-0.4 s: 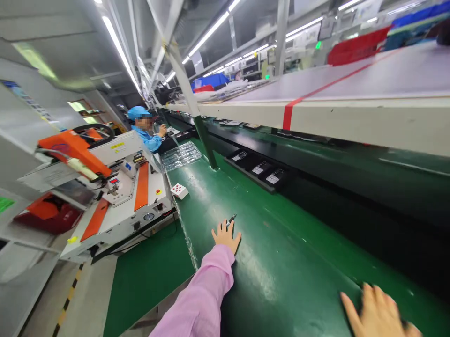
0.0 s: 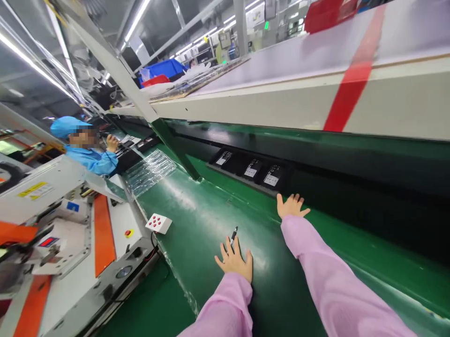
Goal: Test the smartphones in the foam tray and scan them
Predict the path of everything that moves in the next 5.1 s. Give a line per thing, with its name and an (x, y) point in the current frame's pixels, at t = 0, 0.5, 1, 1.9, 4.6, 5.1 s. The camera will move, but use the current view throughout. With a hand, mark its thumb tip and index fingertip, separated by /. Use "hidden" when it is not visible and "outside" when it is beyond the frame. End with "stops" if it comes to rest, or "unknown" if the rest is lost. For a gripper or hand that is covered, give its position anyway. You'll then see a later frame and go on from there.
black foam tray: (250, 168) (256, 171) (357, 247) hidden hidden hidden
light blue smartphone: (224, 158) (229, 162) (289, 209) hidden hidden hidden
dark smartphone: (252, 168) (263, 171) (377, 254) hidden hidden hidden
dark smartphone: (273, 175) (288, 178) outside hidden hidden hidden
left hand: (243, 253)/(235, 238) (243, 245)/(234, 233) (246, 239)/(234, 229) outside unknown
right hand: (280, 196)/(293, 196) (289, 189)/(295, 188) unknown

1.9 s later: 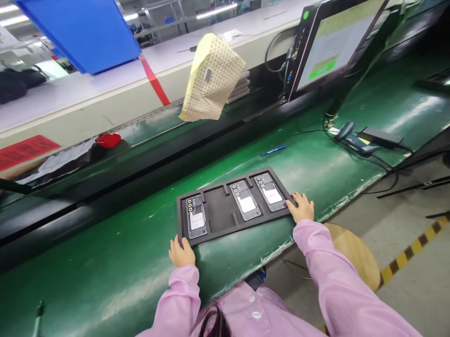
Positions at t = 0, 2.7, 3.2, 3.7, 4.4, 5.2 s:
black foam tray: (232, 205) (267, 186) (268, 182) (273, 180) (265, 186) (265, 186)
light blue smartphone: (196, 215) (225, 208) (217, 217) (238, 203) (268, 183) (273, 176)
dark smartphone: (245, 199) (274, 178) (273, 178) (273, 178) (274, 177) (276, 175)
dark smartphone: (270, 191) (292, 165) stops
left hand: (181, 240)/(177, 235) (235, 212)/(224, 203) (237, 199)/(231, 203) unknown
right hand: (287, 200)/(290, 194) (298, 167)/(296, 164) (310, 163)/(303, 163) (307, 163)/(302, 164) (313, 160)/(305, 160) (297, 169)/(297, 160)

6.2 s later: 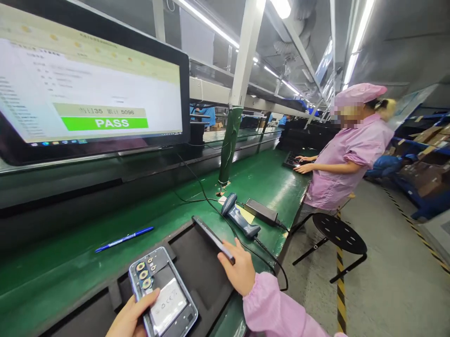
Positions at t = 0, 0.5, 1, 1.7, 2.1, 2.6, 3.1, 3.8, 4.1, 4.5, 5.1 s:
light blue smartphone: (161, 307) (157, 314) (135, 317) (163, 282) (156, 292) (153, 296) (155, 294) (156, 290) (157, 289) (156, 291) (154, 294)
dark smartphone: hidden hidden hidden (162, 274) (157, 284) (154, 290) (157, 287) (157, 285) (158, 282) (158, 285) (156, 287)
dark smartphone: (213, 240) (164, 291) (163, 300) (169, 289) (162, 297) (160, 302) (162, 300) stops
right hand: (223, 251)/(218, 245) (183, 313)/(159, 306) outside/(172, 312) (181, 251)/(175, 239) (182, 257)/(172, 260) (174, 275)/(170, 268) (180, 274)/(173, 267) (178, 279)/(173, 276) (186, 271)/(182, 275) (179, 284)/(174, 283) (170, 293)/(164, 283)

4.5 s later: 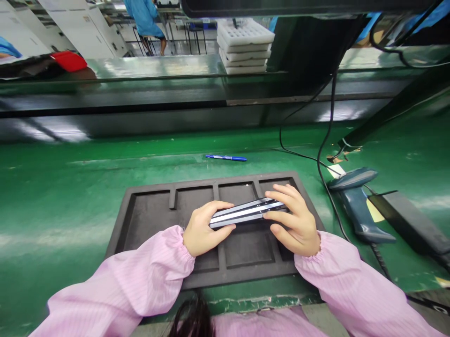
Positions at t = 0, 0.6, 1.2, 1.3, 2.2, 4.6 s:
light blue smartphone: (246, 213) (244, 213) (245, 209) (243, 208) (280, 194) (258, 198)
dark smartphone: (245, 207) (243, 208) (243, 203) (242, 201) (279, 188) (261, 193)
dark smartphone: (247, 218) (246, 219) (247, 218) (245, 215) (283, 201) (259, 217)
left hand: (231, 224)/(232, 208) (231, 224)/(232, 209) (209, 214)/(215, 193) (200, 204)/(205, 188) (256, 185)/(273, 185) (242, 192)/(249, 203)
right hand: (270, 224)/(263, 219) (260, 225)/(254, 212) (230, 227)/(226, 207) (228, 223)/(223, 211) unknown

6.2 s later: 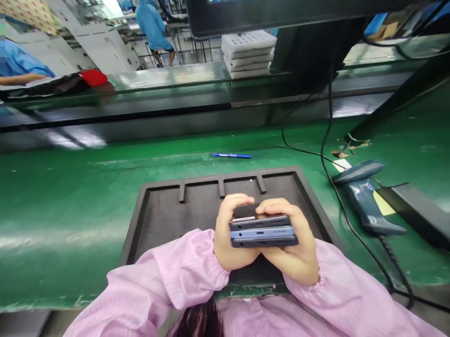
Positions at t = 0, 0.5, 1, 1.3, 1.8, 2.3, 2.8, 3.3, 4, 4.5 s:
light blue smartphone: (262, 233) (255, 188) (261, 236) (259, 233) (260, 223) (273, 183) (302, 193) (228, 218) (213, 187) (209, 185)
dark smartphone: (260, 223) (254, 179) (260, 219) (259, 217) (259, 209) (273, 175) (302, 188) (250, 223) (231, 221) (223, 222)
dark smartphone: (264, 242) (257, 197) (261, 246) (261, 243) (261, 233) (271, 194) (301, 207) (225, 216) (211, 187) (207, 184)
clear screen film with label: hidden hidden (260, 214) (259, 211) (259, 205) (256, 211) (253, 217) (250, 223) (230, 223) (248, 230)
left hand: (267, 234)/(250, 203) (262, 212)/(244, 181) unknown
right hand: (262, 232)/(267, 209) (241, 211)/(253, 179) (252, 211)/(257, 202) (252, 206)/(256, 200) (250, 215)/(259, 200) (251, 207)/(277, 169) (301, 205)/(329, 199) (258, 285)/(262, 247) (241, 182)/(239, 187) (259, 177)/(262, 181)

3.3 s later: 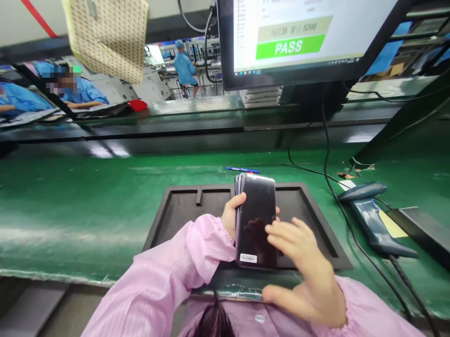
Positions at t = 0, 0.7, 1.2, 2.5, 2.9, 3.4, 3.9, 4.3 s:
light blue smartphone: (238, 215) (227, 191) (224, 188) (224, 188) (223, 206) (225, 207) (225, 207) (234, 212)
dark smartphone: (257, 221) (240, 220) (234, 220) (241, 216) (237, 206) (239, 207) (238, 207) (246, 208)
dark smartphone: (236, 213) (225, 190) (222, 188) (222, 189) (220, 206) (222, 207) (222, 207) (229, 212)
clear screen film with label: (257, 221) (240, 219) (255, 228) (241, 217) (237, 207) (239, 208) (239, 208) hidden
left hand: (244, 194)/(273, 207) (226, 195)/(255, 203) (221, 193)/(254, 199) (227, 190)/(251, 199) (225, 183)/(241, 188) (230, 185)/(247, 186) (230, 185)/(245, 187) (234, 185)/(248, 193)
right hand: (261, 269)/(265, 233) (251, 187)/(249, 190) (265, 184)/(268, 187) (262, 172)/(255, 177) (236, 199)/(233, 193) (231, 205)/(236, 191) (231, 209)/(238, 193) (239, 212)/(243, 198)

